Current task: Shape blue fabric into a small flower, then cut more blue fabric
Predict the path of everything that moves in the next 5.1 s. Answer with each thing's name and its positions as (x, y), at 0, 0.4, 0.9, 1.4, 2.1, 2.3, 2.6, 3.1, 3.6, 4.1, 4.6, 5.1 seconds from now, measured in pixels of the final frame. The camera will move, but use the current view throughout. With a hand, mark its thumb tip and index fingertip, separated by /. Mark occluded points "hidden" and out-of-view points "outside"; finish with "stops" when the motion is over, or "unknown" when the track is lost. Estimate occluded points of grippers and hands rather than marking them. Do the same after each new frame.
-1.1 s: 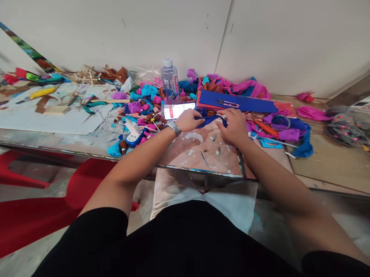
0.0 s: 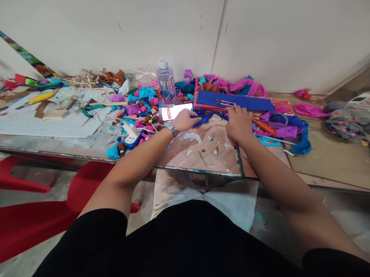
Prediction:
dark blue fabric strip: (209, 117) (209, 135) (206, 130) (205, 127) (205, 130) (205, 129) (205, 129) (205, 128) (209, 123) (209, 122) (209, 122) (208, 125)
left hand: (200, 119)/(199, 125) (207, 136)/(203, 139) (207, 131)/(205, 133) (207, 132)/(207, 132) (209, 129)/(205, 131) (209, 128)/(205, 130) (209, 127)/(206, 129) (209, 127)/(206, 128) (209, 124)/(208, 125) (210, 124)/(207, 127) (210, 125)/(208, 126) (208, 128)/(204, 129)
right hand: (225, 118)/(225, 111) (223, 115)/(219, 111) (209, 130)/(205, 129) (209, 129)/(205, 127) (209, 128)/(205, 126) (209, 129)/(205, 127) (209, 128)/(207, 127) (209, 127)/(208, 126) stops

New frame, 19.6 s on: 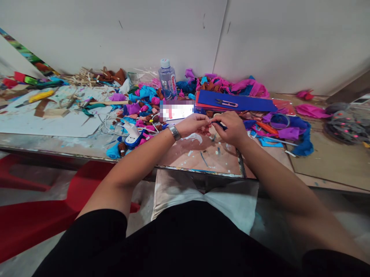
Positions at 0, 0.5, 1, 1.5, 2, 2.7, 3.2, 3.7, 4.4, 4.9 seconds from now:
left hand: (215, 122)/(209, 126) (211, 124)/(210, 125) (214, 123)/(211, 124) (217, 120)/(210, 127) (214, 111)/(208, 133) (212, 124)/(209, 126) (211, 121)/(211, 120) (214, 121)/(214, 120) stops

